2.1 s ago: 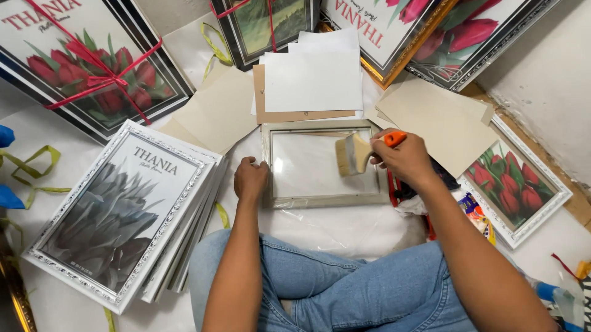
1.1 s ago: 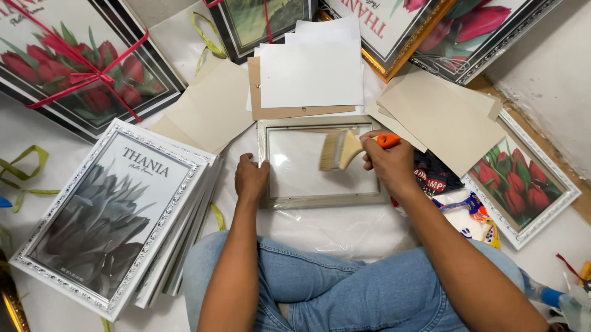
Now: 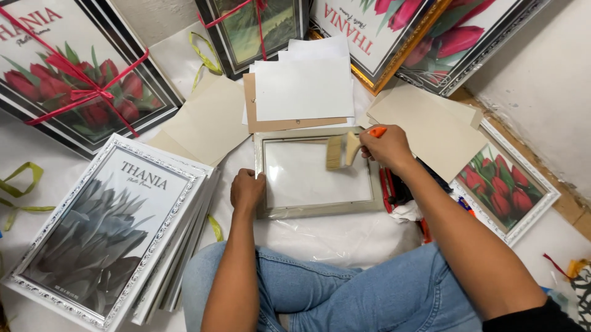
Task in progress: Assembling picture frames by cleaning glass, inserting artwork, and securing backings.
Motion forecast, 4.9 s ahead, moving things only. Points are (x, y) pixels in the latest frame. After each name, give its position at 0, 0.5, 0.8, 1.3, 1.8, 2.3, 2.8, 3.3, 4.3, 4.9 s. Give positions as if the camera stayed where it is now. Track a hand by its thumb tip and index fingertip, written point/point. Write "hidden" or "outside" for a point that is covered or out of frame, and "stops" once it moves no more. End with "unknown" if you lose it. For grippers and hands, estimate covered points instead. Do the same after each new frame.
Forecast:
paintbrush with orange-tipped handle: (354, 145) (365, 148) (361, 145) (299, 182) (320, 161) (312, 183) (383, 161) (384, 158) (371, 181) (374, 164)
left hand: (262, 175)/(253, 176) (247, 206)/(237, 183) (257, 219)/(244, 174) (262, 221)/(247, 173) (262, 219)/(247, 172) (260, 217)/(247, 173) stops
right hand: (364, 141)/(362, 139) (373, 148)/(371, 149) (372, 146)/(367, 141) (309, 180)/(305, 175) (328, 160)/(326, 155) (324, 183)/(318, 177) (381, 158)/(385, 154) (389, 148)/(393, 150) (381, 182)/(374, 175) (382, 160)/(374, 156)

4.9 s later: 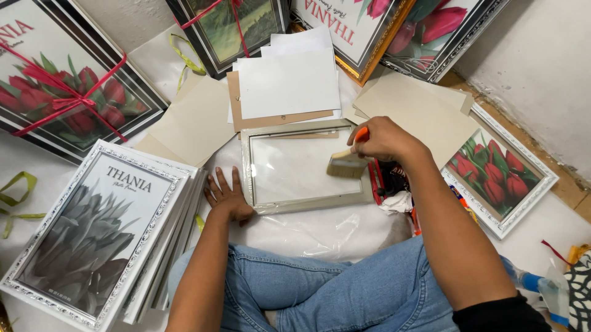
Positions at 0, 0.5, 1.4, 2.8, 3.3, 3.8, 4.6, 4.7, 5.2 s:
paintbrush with orange-tipped handle: (351, 155) (341, 170) (308, 132) (278, 137) (258, 150) (259, 158) (328, 128) (352, 125) (355, 135)
left hand: (245, 211)/(231, 169) (244, 211)/(231, 170) (243, 210)/(230, 167) (249, 208)/(231, 168) (250, 210)/(231, 168) (249, 209)/(230, 168) (257, 207)/(233, 168) stops
right hand: (358, 150)/(352, 147) (345, 168)/(340, 162) (322, 142)/(319, 137) (285, 138)/(280, 133) (260, 146)/(259, 147) (258, 151)/(262, 153) (341, 113)/(345, 122) (363, 111)/(366, 123) (359, 115)/(367, 127)

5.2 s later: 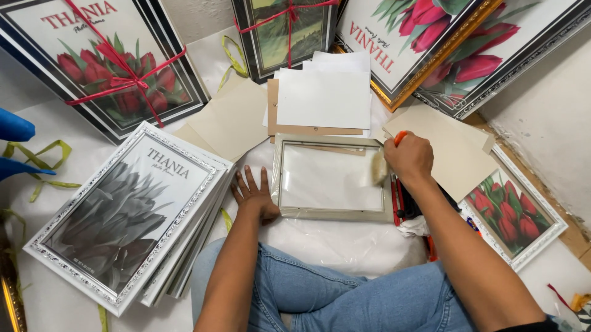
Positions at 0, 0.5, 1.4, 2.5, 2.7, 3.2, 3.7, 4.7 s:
paintbrush with orange-tipped handle: (385, 159) (305, 150) (382, 166) (391, 179) (395, 181) (323, 174) (346, 186) (391, 163)
right hand: (393, 140)/(398, 153) (314, 142)/(318, 151) (386, 152)/(392, 163) (400, 171)/(400, 177) (401, 170)/(405, 178) (332, 167)/(332, 166) (356, 176)/(357, 176) (394, 147)/(399, 156)

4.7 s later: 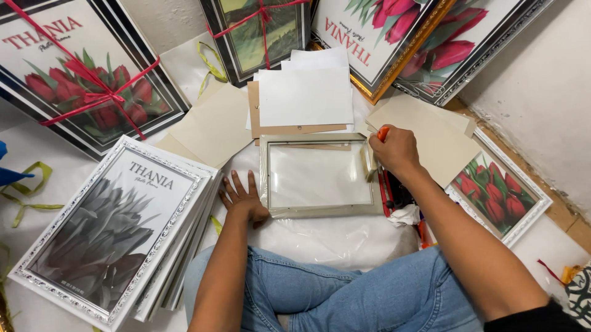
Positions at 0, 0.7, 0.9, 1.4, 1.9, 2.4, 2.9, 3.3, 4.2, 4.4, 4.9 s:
paintbrush with orange-tipped handle: (372, 155) (281, 141) (279, 172) (431, 184) (437, 222) (444, 216) stops
crumpled white tissue: (404, 216) (404, 216) (404, 216) (404, 216) (404, 216) (401, 220) (402, 219) (377, 170) (330, 166) (328, 161) (330, 160)
left hand: (268, 214)/(246, 175) (263, 213)/(246, 173) (265, 214)/(246, 173) (268, 215)/(245, 174) (263, 218)/(244, 172) (264, 217)/(245, 171) (265, 217)/(245, 172) (261, 206)/(249, 172) (321, 166)/(322, 158) (321, 165)/(318, 167) (320, 162)/(317, 160)
right hand: (374, 139)/(380, 147) (287, 148)/(288, 148) (292, 165)/(291, 163) (417, 150)/(412, 154) (421, 204)/(432, 198) (399, 212)/(397, 209) (395, 201)/(401, 205) (385, 168)/(383, 164) (338, 170)/(330, 170) (333, 160)/(330, 159) (328, 167)/(324, 164)

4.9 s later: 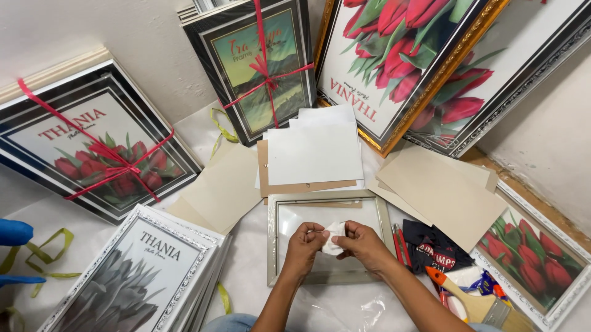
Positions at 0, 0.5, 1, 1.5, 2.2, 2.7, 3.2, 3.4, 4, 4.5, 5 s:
crumpled white tissue: (334, 238) (351, 228) (364, 204) (297, 208) (349, 207) (293, 210) (343, 213) (363, 217) (311, 225) (341, 229) (310, 236)
left hand: (327, 234)/(324, 230) (277, 228)/(258, 211) (288, 240)/(270, 220) (277, 241)/(270, 221) (275, 247)/(269, 220) (274, 243)/(272, 219) (274, 245)/(271, 220) (273, 244)/(270, 219) stops
right hand: (335, 240)/(331, 235) (342, 243)/(350, 229) (349, 216)/(371, 202) (287, 230)/(300, 211) (340, 218)/(362, 203) (294, 226)/(303, 208) (341, 225)/(356, 208) (362, 221)/(380, 211) (322, 240)/(320, 220) (337, 242)/(348, 226) (293, 260)/(312, 237)

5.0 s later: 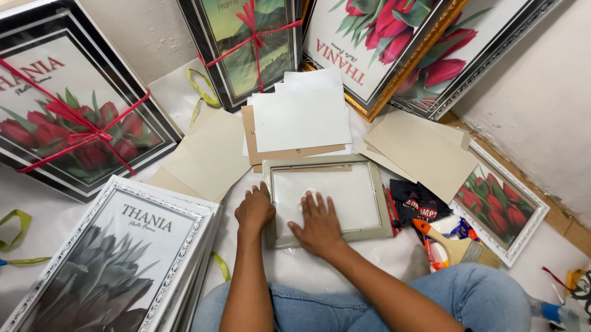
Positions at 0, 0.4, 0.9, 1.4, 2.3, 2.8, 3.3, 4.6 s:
crumpled white tissue: (310, 196) (363, 197) (288, 213) (368, 212) (368, 214) (297, 224) (370, 216) (303, 198)
right hand: (289, 223)/(304, 200) (335, 207)/(360, 197) (275, 242)/(281, 218) (341, 228)/(364, 212) (350, 232)/(367, 214) (272, 255)/(288, 230) (348, 227)/(368, 215) (284, 221)/(298, 199)

